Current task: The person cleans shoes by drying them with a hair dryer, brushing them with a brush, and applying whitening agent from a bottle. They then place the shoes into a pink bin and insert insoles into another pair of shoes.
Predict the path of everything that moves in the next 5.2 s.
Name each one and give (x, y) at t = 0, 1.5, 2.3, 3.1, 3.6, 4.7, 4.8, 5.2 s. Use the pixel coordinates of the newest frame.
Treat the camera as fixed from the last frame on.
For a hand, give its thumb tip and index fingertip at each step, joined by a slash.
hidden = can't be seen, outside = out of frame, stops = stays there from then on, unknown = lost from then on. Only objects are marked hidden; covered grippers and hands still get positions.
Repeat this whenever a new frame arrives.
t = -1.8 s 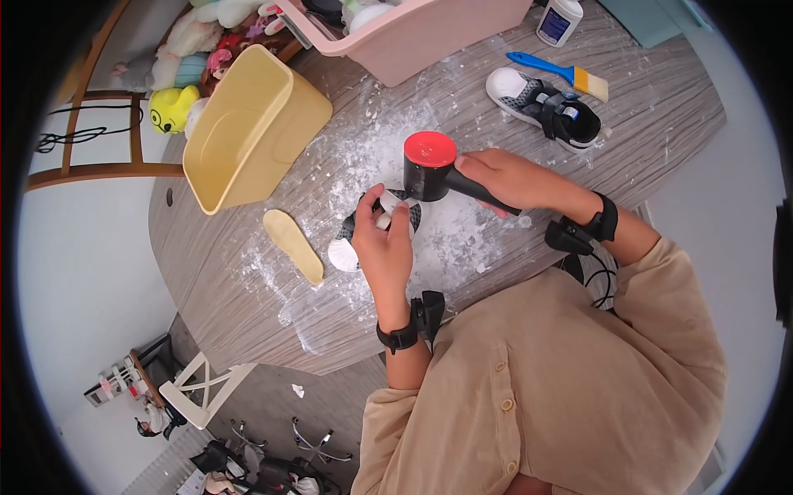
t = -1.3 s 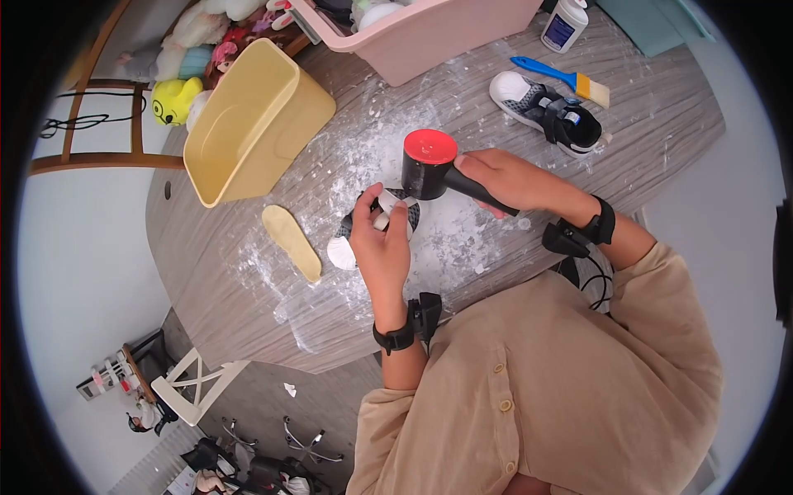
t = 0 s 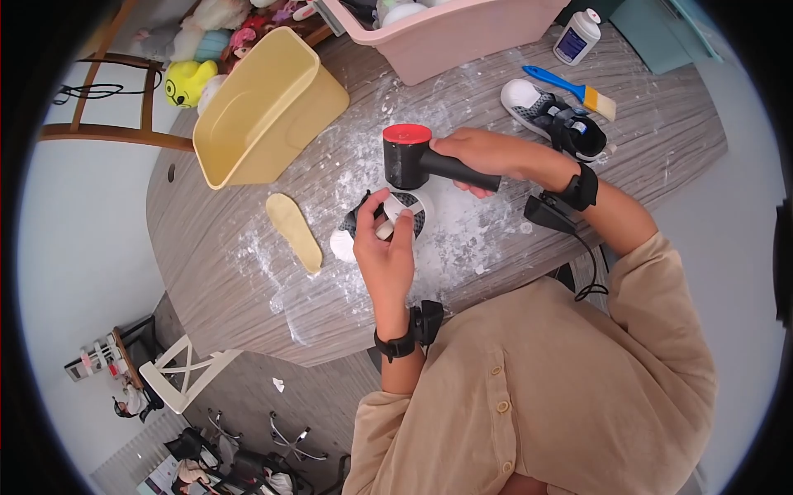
black and red hair dryer: (419, 160) (468, 149) (463, 165) (455, 168) (436, 172) (456, 159) stops
black checkered sneaker with white toe: (374, 225) (373, 199) (408, 224) (414, 229) (405, 237) (416, 233) stops
left hand: (406, 212)/(387, 192) (414, 214)/(414, 171) (419, 202)/(405, 183) (419, 224)/(409, 202) (420, 242)/(413, 218) (407, 198)/(393, 183) (408, 196)/(392, 182) (407, 188)/(391, 179)
right hand: (437, 144)/(450, 174) (492, 142)/(493, 175) (487, 157)/(492, 192) (476, 158)/(484, 196) (454, 155)/(466, 187) (479, 151)/(483, 187) stops

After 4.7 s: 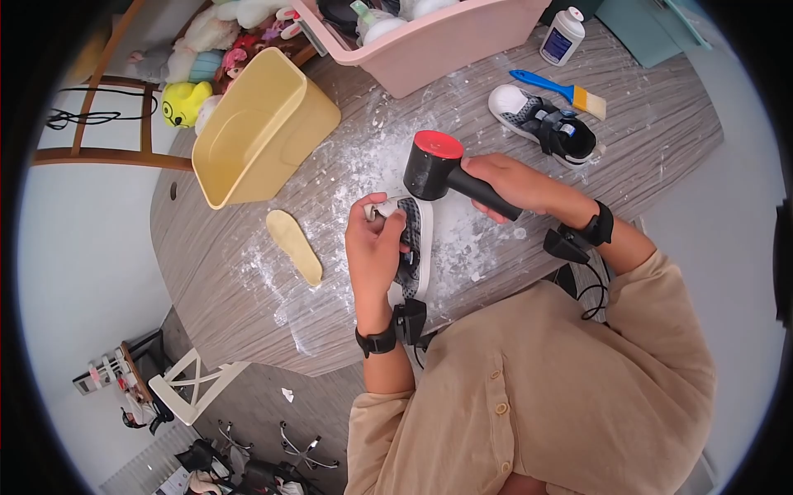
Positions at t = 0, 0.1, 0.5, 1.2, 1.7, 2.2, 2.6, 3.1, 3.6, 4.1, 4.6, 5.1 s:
black and red hair dryer: (444, 171) (444, 171) (445, 173) (460, 162) (456, 162) (456, 199) (459, 199) (454, 193) (447, 175) (443, 167) (442, 165) (435, 155)
black checkered sneaker with white toe: (409, 245) (409, 245) (408, 240) (413, 244) (412, 243) (408, 239) (406, 239) (405, 240) (413, 242) (404, 243) (382, 233) (388, 229)
left hand: (398, 212)/(385, 197) (399, 209)/(384, 197) (398, 202)/(383, 193) (424, 211)/(395, 180) (392, 216)/(381, 196) (380, 215)/(367, 194) (381, 216)/(368, 194) (384, 219)/(370, 196) (398, 216)/(385, 198) (399, 219)/(384, 198) (405, 230)/(407, 215) (413, 239)/(418, 230)
right hand: (466, 162)/(472, 196) (466, 162)/(472, 196) (467, 164)/(474, 198) (483, 156)/(480, 185) (482, 160)/(477, 186) (486, 202)/(470, 211) (487, 202)/(472, 207) (483, 194)/(474, 210) (477, 178)/(465, 192) (472, 167)/(465, 192) (470, 156)/(469, 190) (462, 145)/(464, 178)

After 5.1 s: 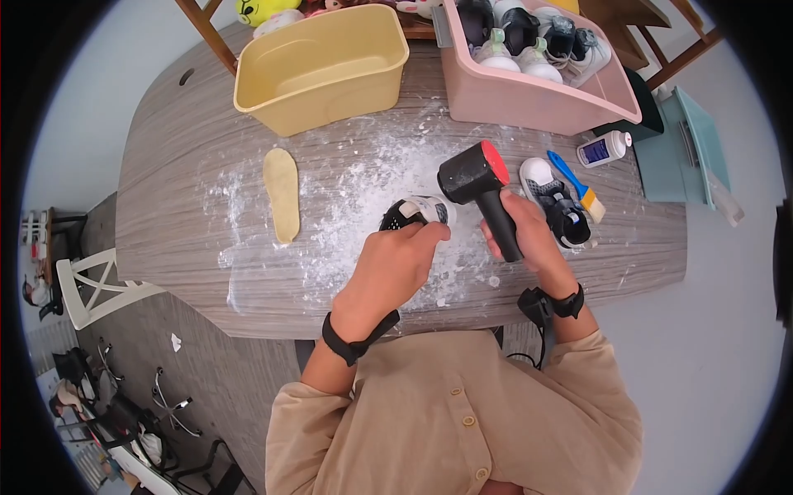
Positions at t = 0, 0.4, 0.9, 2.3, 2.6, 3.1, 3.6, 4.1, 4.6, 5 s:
black and red hair dryer: (478, 183) (477, 189) (469, 207) (470, 257) (479, 224) (477, 199) (468, 206) (463, 218) (465, 231) (464, 245)
black checkered sneaker with white toe: (411, 223) (409, 231) (415, 252) (411, 245) (419, 251) (421, 250) (417, 253) (417, 254) (415, 250) (411, 248)
left hand: (427, 242)/(440, 236) (425, 229)/(432, 222) (415, 218)/(407, 206) (405, 204)/(394, 203) (415, 214)/(405, 211) (421, 214)/(415, 208) (417, 213)/(409, 206) (410, 213)/(405, 204) (404, 205)/(396, 202) (401, 204)/(392, 200)
right hand: (506, 187)/(489, 214) (504, 197)/(488, 222) (494, 217)/(475, 230) (493, 272)/(481, 268) (504, 238)/(486, 249) (504, 212)/(484, 229) (491, 221)/(474, 218) (484, 235)/(473, 230) (485, 249)/(475, 243) (487, 262)/(476, 253)

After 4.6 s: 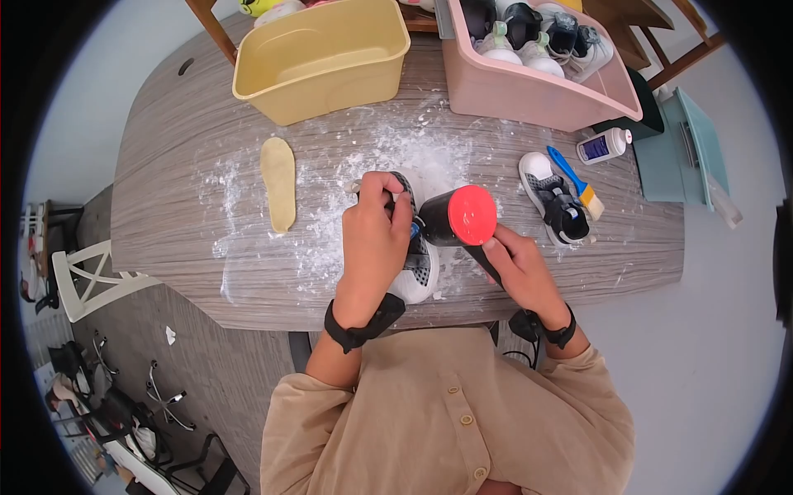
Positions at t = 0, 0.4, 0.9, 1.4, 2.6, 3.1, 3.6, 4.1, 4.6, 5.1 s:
black and red hair dryer: (463, 223) (462, 237) (478, 240) (472, 187) (465, 244) (489, 186) (474, 188) (475, 219) (480, 244) (470, 197)
right hand: (484, 240)/(473, 235) (485, 254)/(474, 246) (502, 252)/(487, 251) (497, 202)/(477, 203) (488, 262)/(479, 251) (508, 206)/(491, 205) (496, 204)/(480, 201) (496, 233)/(482, 236) (503, 256)/(488, 253) (493, 211)/(477, 212)

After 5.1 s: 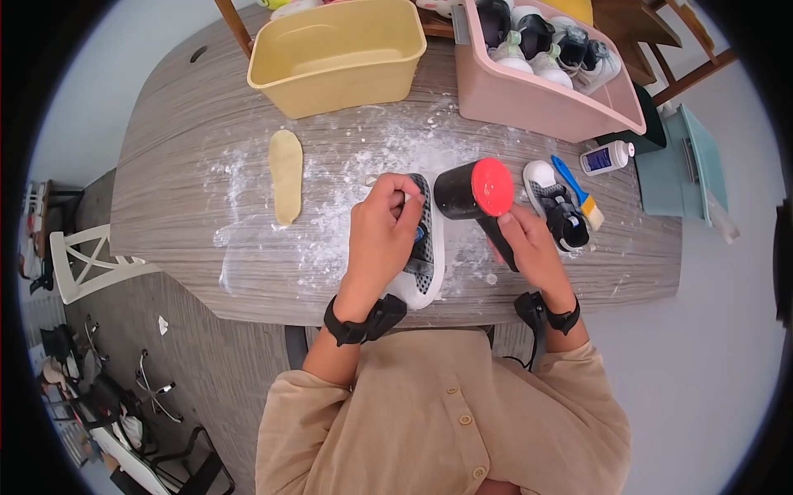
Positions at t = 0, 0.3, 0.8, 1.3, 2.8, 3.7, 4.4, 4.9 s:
black and red hair dryer: (477, 199) (474, 224) (468, 263) (494, 215) (458, 191) (475, 222) (472, 223) (461, 198)
black checkered sneaker with white toe: (418, 240) (415, 236) (405, 220) (407, 205) (402, 207) stops
left hand: (415, 198)/(412, 195) (411, 195)/(407, 192) (396, 178)/(391, 172) (422, 198)/(405, 170) (407, 200)/(415, 186) (418, 201)/(417, 191) (415, 203)/(415, 192) (414, 205)/(415, 194)
right hand: (500, 213)/(483, 214) (496, 241)/(482, 238) (492, 276)/(482, 267) (516, 226)/(499, 238) (479, 191)/(469, 210) (494, 229)/(480, 242) (490, 235)/(474, 238) (482, 204)/(468, 220)

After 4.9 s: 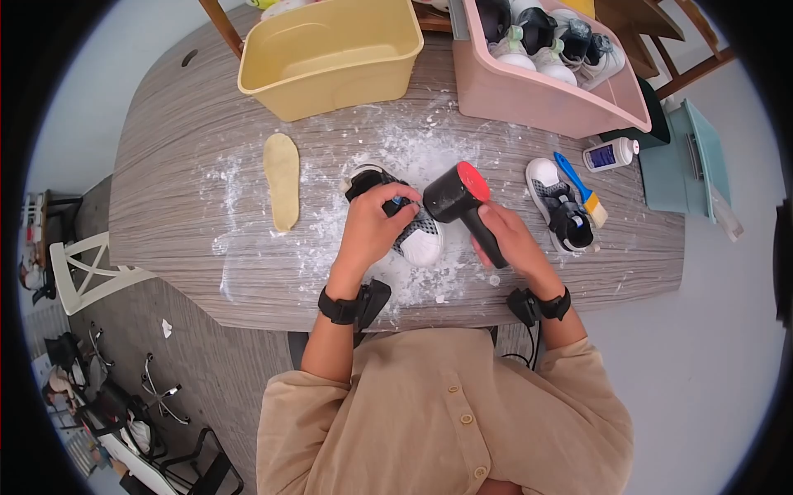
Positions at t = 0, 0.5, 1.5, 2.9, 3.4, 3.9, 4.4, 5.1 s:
black and red hair dryer: (462, 200) (448, 186) (472, 232) (456, 188) (535, 206) (495, 243) (492, 226) (484, 223)
black checkered sneaker with white toe: (398, 214) (396, 214) (396, 215) (398, 216) (406, 217) (395, 223) (409, 249) (393, 255)
left hand: (414, 210)/(415, 198) (410, 210)/(408, 202) (412, 208)/(409, 203) (411, 211)/(407, 205) (412, 197)/(399, 160) (390, 201)/(395, 185) (430, 253)/(413, 214) (431, 252)/(417, 224)
right hand: (484, 207)/(470, 223) (470, 185)/(465, 208) (492, 246)/(476, 248) (481, 193)/(465, 215) (556, 220)/(530, 233) (518, 259)/(494, 263) (512, 244)/(493, 245) (502, 240)/(485, 240)

